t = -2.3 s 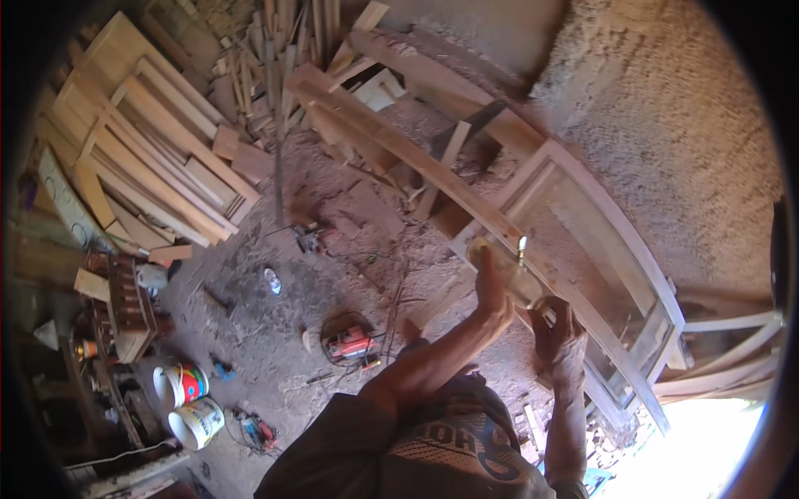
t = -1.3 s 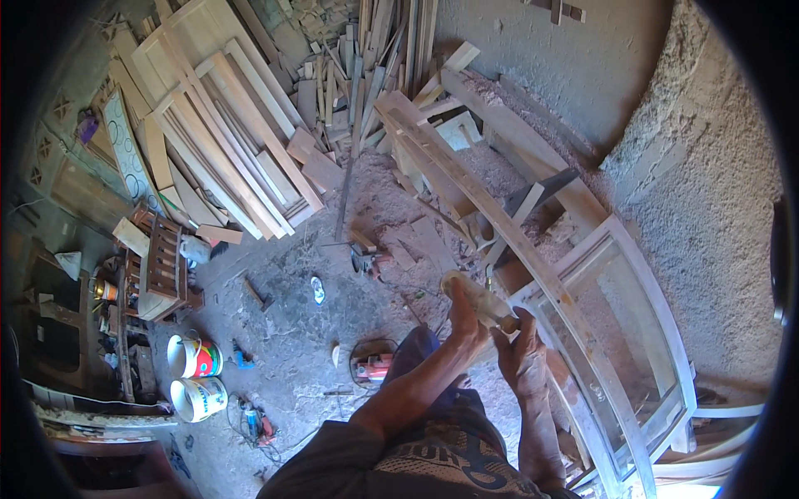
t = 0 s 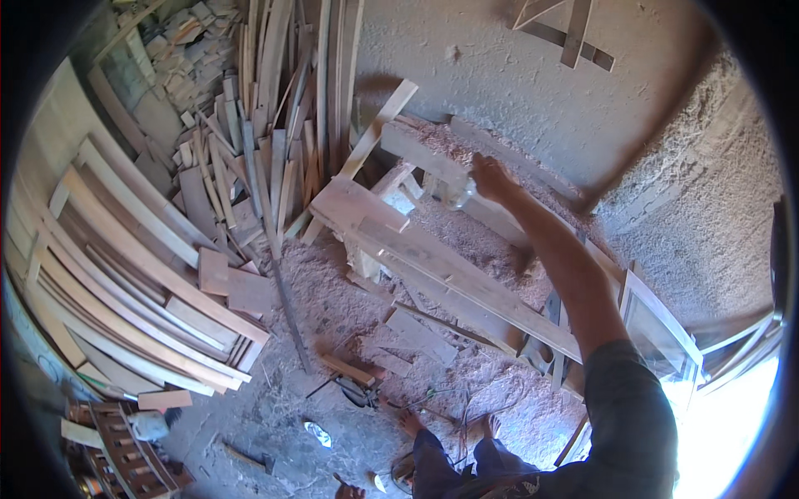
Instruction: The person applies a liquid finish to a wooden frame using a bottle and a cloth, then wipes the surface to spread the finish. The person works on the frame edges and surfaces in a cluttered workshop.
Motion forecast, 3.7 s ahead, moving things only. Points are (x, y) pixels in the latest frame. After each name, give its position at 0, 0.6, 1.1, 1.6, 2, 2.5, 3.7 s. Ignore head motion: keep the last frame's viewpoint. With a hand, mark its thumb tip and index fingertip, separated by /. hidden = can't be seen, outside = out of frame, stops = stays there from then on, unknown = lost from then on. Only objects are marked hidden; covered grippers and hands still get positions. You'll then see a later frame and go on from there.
small clear bottle with yellow cap: (467, 190) (551, 196) stops
pen-shaped brass glass cutter: hidden hidden hidden (373, 471) (392, 466) (561, 378) (610, 416)
left hand: (342, 491)/(341, 483) (366, 497)/(368, 492) (372, 493)/(369, 488) (379, 472)/(374, 468) (382, 445)/(377, 441) (561, 368)/(559, 362) (615, 403)/(616, 400)
right hand: (472, 173)/(475, 164) (557, 186)/(562, 179) (557, 181)/(568, 169) (503, 285)/(501, 281) (478, 287)/(476, 280) (561, 391)/(566, 373) (596, 452)/(595, 445)

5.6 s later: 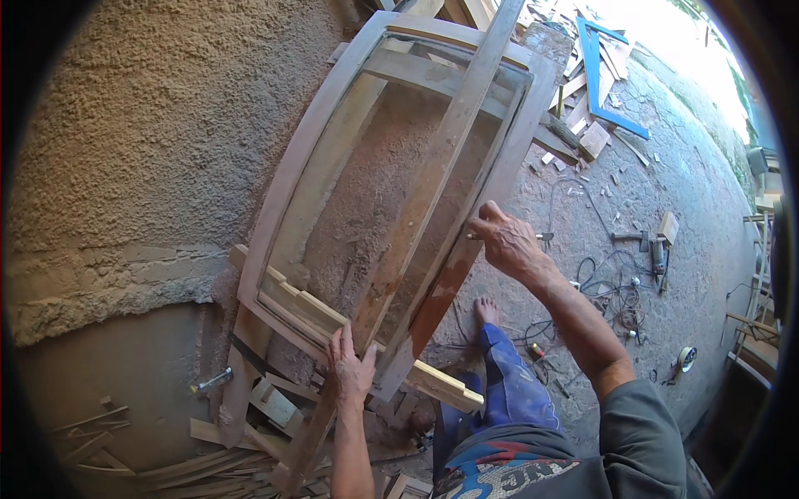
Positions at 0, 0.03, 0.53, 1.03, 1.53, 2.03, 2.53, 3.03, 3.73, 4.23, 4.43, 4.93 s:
pen-shaped brass glass cutter: (509, 236) (509, 235) (446, 214) (471, 201) (495, 197) hidden hidden hidden (488, 199) stops
long straight wooden plank: (392, 267) (393, 265) (389, 265) (409, 269) (407, 291) (405, 302) (411, 305) (409, 303) (410, 285) stops
left hand: (372, 348)/(347, 324) (373, 349)/(348, 325) (371, 347)/(348, 323) (383, 346)/(362, 321) (370, 374)/(342, 345) (370, 383)/(345, 360) (377, 386)/(352, 365) stops
right hand: (488, 233)/(472, 217) (488, 231)/(473, 217) (429, 237)/(398, 216) (439, 233)/(431, 218) (455, 228)/(434, 211) (462, 219)/(436, 199) (465, 221)/(437, 201) (462, 229)/(434, 206) stops

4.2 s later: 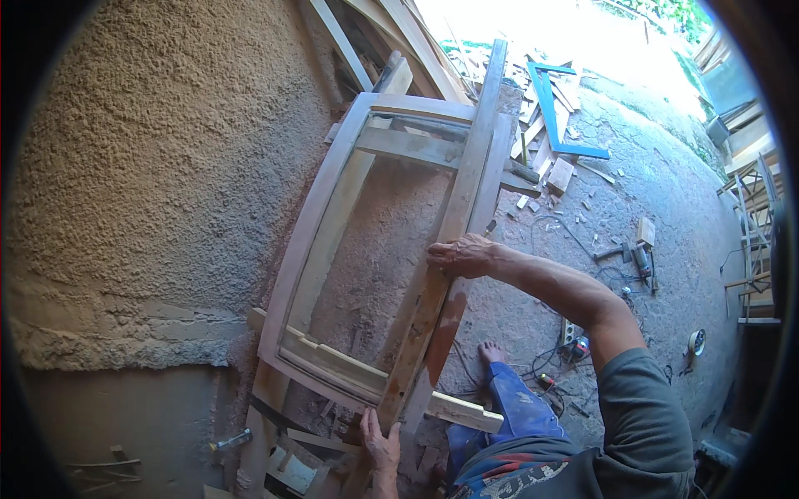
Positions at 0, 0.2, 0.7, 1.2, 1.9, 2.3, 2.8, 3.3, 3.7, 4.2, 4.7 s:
pen-shaped brass glass cutter: (474, 241) (475, 242) (475, 241) hidden hidden hidden hidden (473, 243) (476, 247) (517, 237) (516, 212)
long straight wooden plank: (422, 327) (422, 327) (420, 329) (418, 337) (418, 338) (418, 342) (419, 337) (425, 316) (421, 316) (432, 312) (432, 312)
left hand: (399, 426)/(373, 411) (400, 426)/(373, 411) (400, 426)/(373, 411) (400, 424)/(374, 408) (402, 424)/(375, 407) (401, 423)/(376, 406) (393, 413)/(366, 398) (433, 316)/(429, 291) (425, 321)/(435, 290) (434, 312)/(456, 259) (434, 303)/(452, 262)
right hand: (450, 272)/(433, 260) (449, 274)/(433, 260) (453, 274)/(432, 260) (455, 269)/(433, 257) (456, 269)/(434, 256) (457, 269)/(433, 255) (458, 272)/(435, 253) (445, 272)/(428, 263) (450, 273)/(428, 260) (533, 209)/(519, 210) (521, 201)/(512, 200)

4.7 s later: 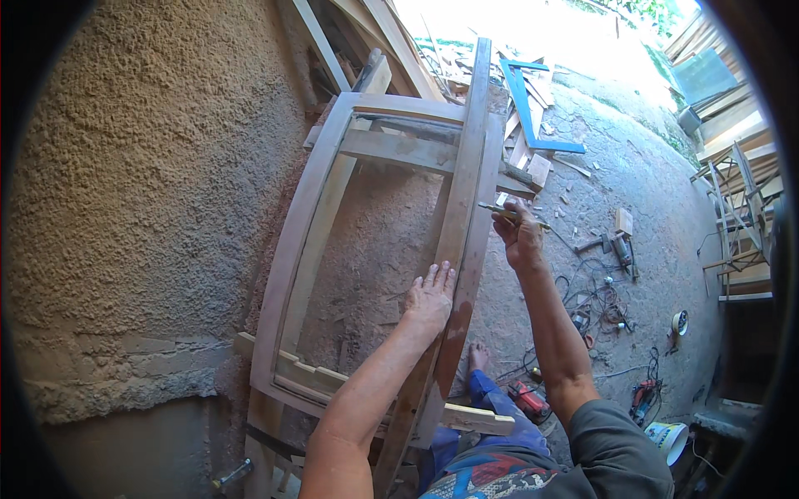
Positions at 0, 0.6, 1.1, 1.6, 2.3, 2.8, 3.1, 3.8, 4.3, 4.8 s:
pen-shaped brass glass cutter: (512, 215) (509, 180) (495, 176) (487, 179) (496, 143) (501, 132) (497, 137) (501, 163) (510, 136) (502, 143)
left hand: (434, 314)/(449, 270) (445, 302)/(454, 273) (446, 304)/(455, 272) (441, 309)/(450, 273) unknown
right hand: (518, 204)/(507, 203) (492, 168)/(491, 167) (481, 166)/(483, 166) (478, 172)/(480, 169) (487, 136)/(491, 133) (490, 131)/(493, 132) (486, 133)/(490, 132) (489, 160)/(493, 159) (495, 131)/(496, 131) (490, 135)/(491, 134)

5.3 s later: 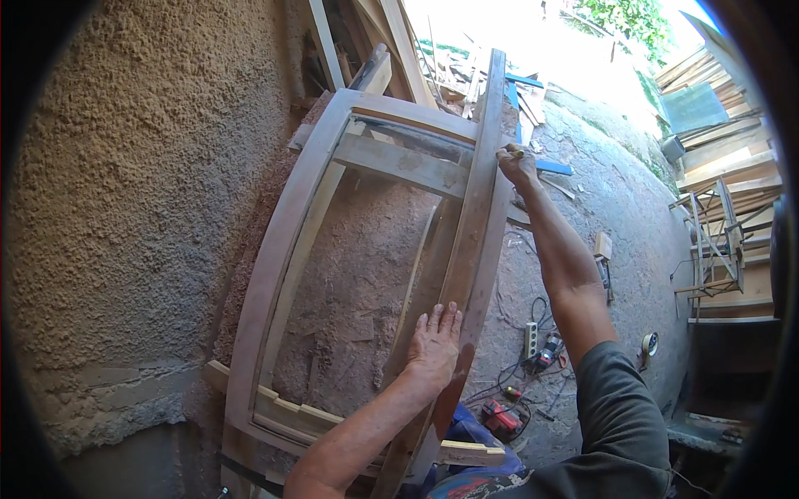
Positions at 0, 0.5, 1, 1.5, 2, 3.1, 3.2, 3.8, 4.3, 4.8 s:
pen-shaped brass glass cutter: (512, 152) (511, 158) (512, 156) (516, 156) (503, 157) (513, 154) (512, 155) (511, 207) (499, 275) (526, 227)
right hand: (500, 151)/(500, 152) (501, 153)/(501, 153) (503, 152)/(503, 153) (506, 153)/(506, 155) (495, 155)/(497, 157) (501, 153)/(501, 156) (502, 152)/(501, 154) (497, 200)/(496, 202) (483, 270)/(481, 270) (510, 214)/(507, 214)

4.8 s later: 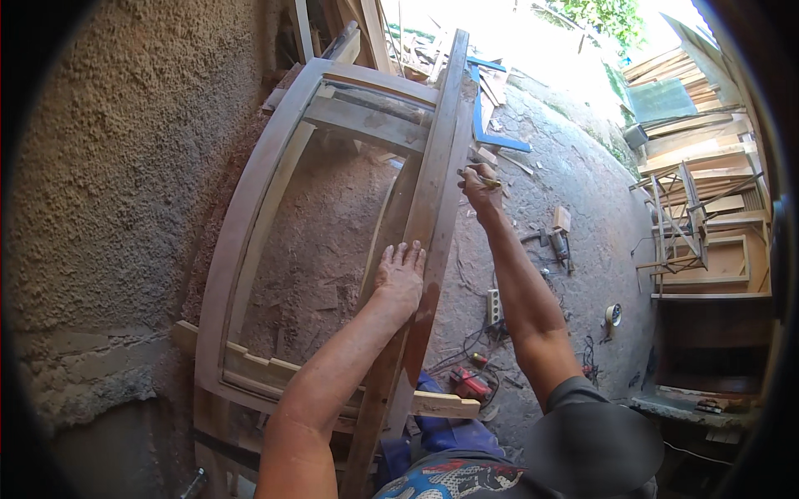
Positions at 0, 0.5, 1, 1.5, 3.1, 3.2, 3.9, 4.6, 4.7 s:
pen-shaped brass glass cutter: (481, 181) (466, 171) (464, 162) (462, 160) (454, 217) (460, 216) (452, 229) (443, 219) (444, 217)
right hand: (465, 169)/(463, 170) (451, 162)/(450, 164) (451, 159)/(451, 161) (451, 157)/(451, 160) (440, 212)/(439, 212) (442, 210)/(441, 211) (441, 218)/(439, 219) (432, 213)/(434, 215) (432, 212)/(433, 214)

